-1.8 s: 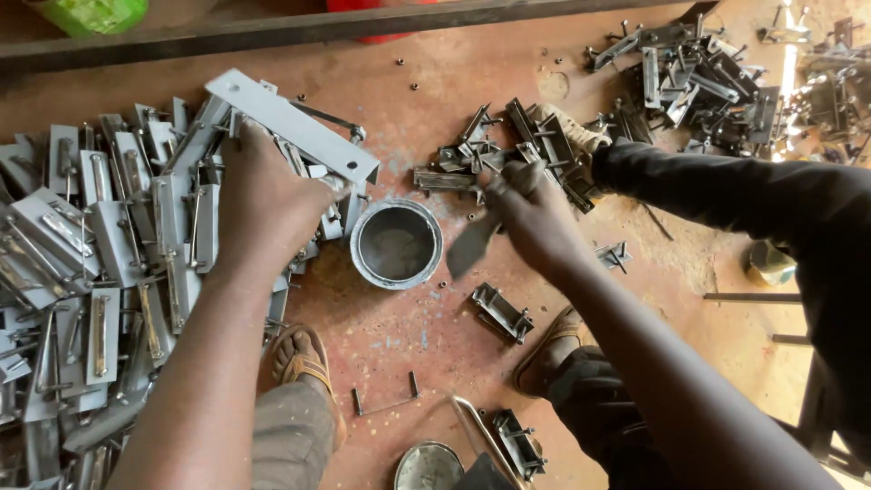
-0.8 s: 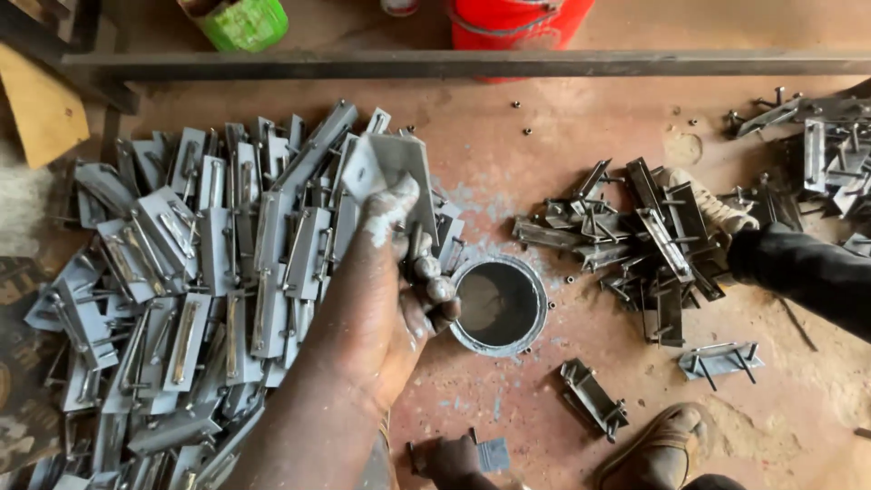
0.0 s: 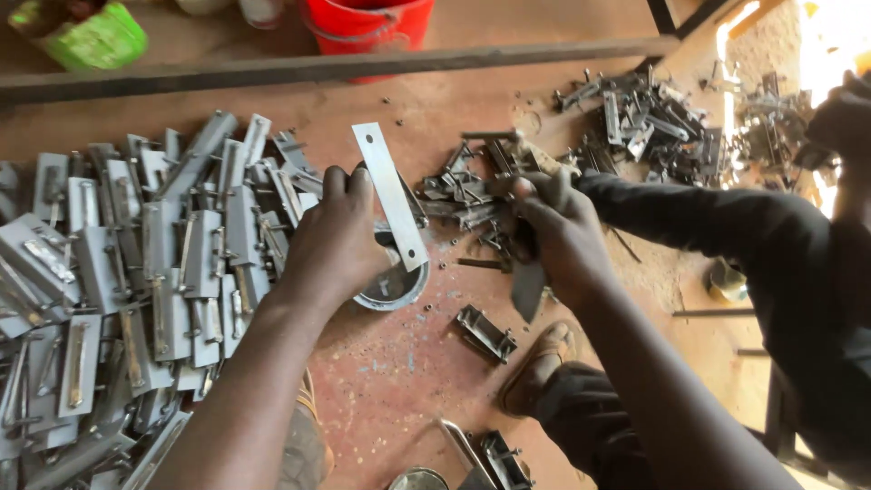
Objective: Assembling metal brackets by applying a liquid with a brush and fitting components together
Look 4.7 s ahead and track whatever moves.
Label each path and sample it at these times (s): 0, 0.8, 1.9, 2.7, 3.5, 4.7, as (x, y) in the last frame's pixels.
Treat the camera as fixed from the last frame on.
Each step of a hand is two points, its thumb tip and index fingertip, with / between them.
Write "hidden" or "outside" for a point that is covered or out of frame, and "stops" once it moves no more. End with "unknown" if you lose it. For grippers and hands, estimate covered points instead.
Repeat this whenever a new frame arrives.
paint brush: (528, 265) (497, 255) (494, 258) (501, 277) (502, 270) (466, 223)
grey painted angle bracket: (391, 197) (414, 215) (422, 217) (434, 238) (423, 227) (427, 221)
two-bolt metal clamp bar: (512, 200) (466, 212) (462, 217) (449, 237) (412, 224) (404, 208)
left hand: (384, 256)/(364, 190) (394, 267)/(391, 198) (405, 268)/(399, 198) (404, 283)/(413, 208) (421, 244)/(398, 208) (440, 225)/(408, 222)
right hand: (514, 191)/(502, 198) (466, 203)/(455, 207) (451, 213)/(454, 206) (422, 226)/(424, 217) (440, 224)/(441, 218) (431, 241)/(448, 228)

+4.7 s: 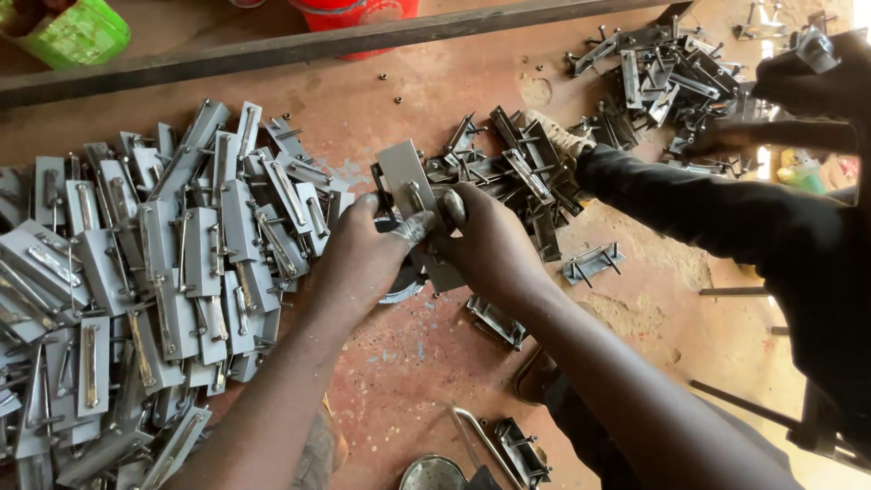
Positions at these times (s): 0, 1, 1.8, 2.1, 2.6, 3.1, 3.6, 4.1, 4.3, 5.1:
paint brush: (460, 215) (409, 315) (434, 354) (450, 311) (496, 321) (536, 329) (545, 320) (556, 296) (560, 287) (586, 231)
grey painted angle bracket: (416, 215) outside hidden hidden hidden hidden hidden hidden hidden hidden
dark steel bracket with bolts: (497, 321) (497, 321) (497, 321) (497, 321) (497, 321) (500, 319) (508, 322) (535, 319) (545, 318) (592, 313)
left hand: (429, 220)/(397, 216) outside (131, 390)/(149, 362) (415, 213)/(385, 262) (469, 246)/(457, 246) (481, 256)/(471, 257) (489, 261)/(477, 261) (494, 286)/(477, 271) (492, 287)/(474, 268) (499, 263)/(476, 248)
right hand: (422, 237)/(441, 221) (421, 327)/(397, 331) (425, 370)/(430, 354) (446, 325)/(454, 318) (483, 300)/(499, 301) (488, 303)/(498, 302) (500, 302)/(499, 300) (527, 223)/(529, 228) (485, 180)/(510, 176) (554, 191)/(553, 194)

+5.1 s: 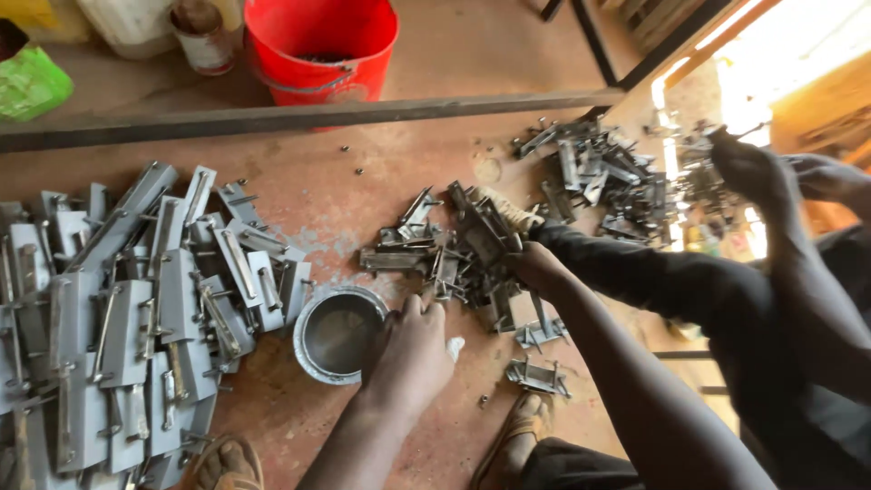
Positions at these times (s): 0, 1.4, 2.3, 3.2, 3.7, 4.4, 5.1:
paint brush: (536, 302) (469, 341) (463, 345) (443, 278) (442, 278) (441, 282) (439, 286)
unpainted angle bracket with two pins: (444, 272) (402, 284) (407, 288) (404, 265) (406, 265) (412, 266) (413, 271)
two-bolt metal clamp bar: hidden (418, 282) (423, 290) (408, 270) (410, 266) (415, 271) (413, 275)
left hand: (461, 341)/(437, 324) (410, 237)/(379, 247) (404, 244)/(397, 273) (404, 277)/(409, 290) (401, 279)/(401, 295) stops
right hand: (506, 264)/(505, 266) (414, 295)/(425, 278) (416, 296)/(424, 287) (419, 295)/(431, 278) (418, 297)/(428, 281) (423, 302)/(426, 285) (415, 304)/(423, 294)

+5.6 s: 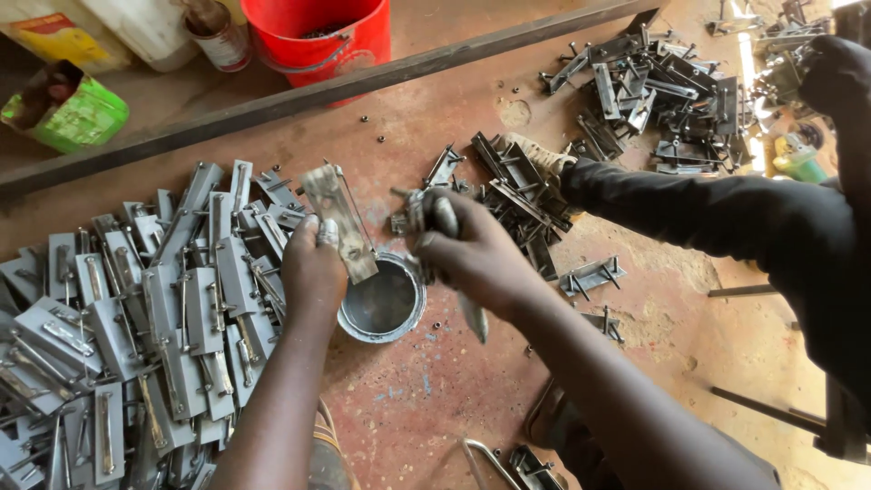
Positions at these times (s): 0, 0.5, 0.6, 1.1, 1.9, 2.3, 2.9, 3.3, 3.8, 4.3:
paint brush: (461, 276) (473, 282) (472, 284) (453, 294) (469, 289) (442, 253) (465, 287) (475, 282) (471, 286) (487, 267)
unpainted angle bracket with two pins: (339, 223) (399, 239) (403, 245) (401, 241) (364, 237) (392, 247) (398, 249) (431, 256) (426, 262) (456, 227)
two-bolt metal clamp bar: (355, 211) (413, 241) (417, 244) (416, 231) (362, 240) (352, 227) (361, 230) (388, 220) (381, 217) (413, 267)
left hand: (330, 228)/(326, 218) (389, 208)/(409, 215) (393, 210)/(410, 230) (389, 211)/(390, 245) (372, 194)/(385, 212) (357, 190)/(392, 205) (374, 209)/(397, 220) (407, 208)/(406, 222) (381, 221)/(378, 206) (426, 232)/(429, 248)
right hand: (410, 241)/(410, 236) (402, 220)/(424, 228) (401, 226)/(426, 230) (398, 248)/(413, 242) (419, 250)/(417, 246) (432, 265)/(449, 266) (407, 241)/(415, 251) (417, 229)/(425, 243) (403, 233)/(426, 248) (457, 194)/(457, 208)

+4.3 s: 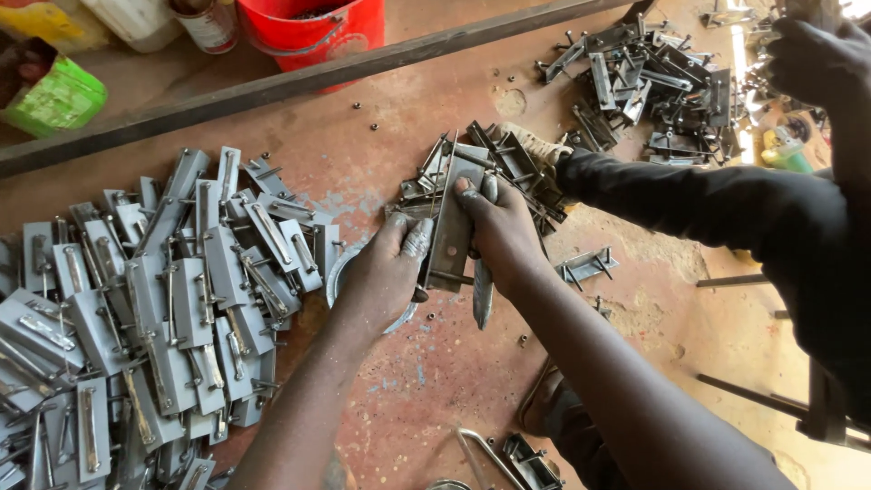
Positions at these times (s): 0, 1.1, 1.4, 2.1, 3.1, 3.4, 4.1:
paint brush: (485, 259) (477, 273) (568, 230) (472, 252) (454, 302) (469, 295) (501, 279)
unpainted angle bracket with two pins: (453, 218) (394, 216) (368, 207) (333, 211) (332, 206) (335, 215) (340, 214)
two-bolt metal clamp bar: (408, 259) hidden hidden hidden (382, 370) stops
left hand: (423, 223)/(425, 239) (381, 217)/(388, 220) (357, 190)/(370, 202) (334, 208)/(345, 226) (340, 198)/(337, 221) (343, 208)/(343, 227) (351, 210)/(347, 229)
right hand: (455, 184)/(454, 198) (414, 211)/(420, 210) (507, 167)/(517, 173) (420, 227)/(425, 221) (440, 301)/(453, 305) (454, 211)/(491, 219) (463, 241)/(476, 248)

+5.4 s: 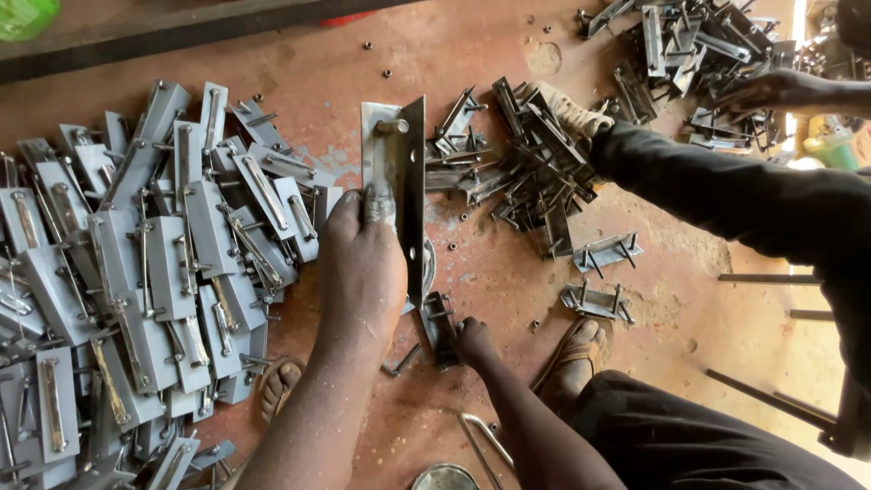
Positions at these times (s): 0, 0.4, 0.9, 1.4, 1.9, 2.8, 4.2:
paint brush: (460, 328) (470, 345) (486, 371) (486, 378) (495, 379) (509, 379) (540, 359)
unpainted angle bracket with two pins: (395, 200) (403, 199) (404, 208) (411, 208) (410, 207) (402, 212) (450, 310)
dark steel angle bracket with pins: (440, 329) (438, 331) (435, 332) (441, 347) (444, 342) (466, 330) (568, 268)
two-bolt metal clamp bar: (427, 331) (427, 333) (430, 341) (433, 351) (427, 397) stops
left hand: (374, 190)/(390, 214) (389, 176)/(383, 198) (383, 163)/(380, 195) (386, 166)/(386, 200) (385, 165)/(385, 199) (425, 181)/(385, 199) (430, 333)/(432, 315)
right hand: (456, 331)/(462, 330) (448, 338)/(461, 335) (450, 333)/(448, 338) (444, 370)/(443, 370) (431, 336)/(459, 332) (479, 317)/(474, 320) (560, 269)/(569, 263)

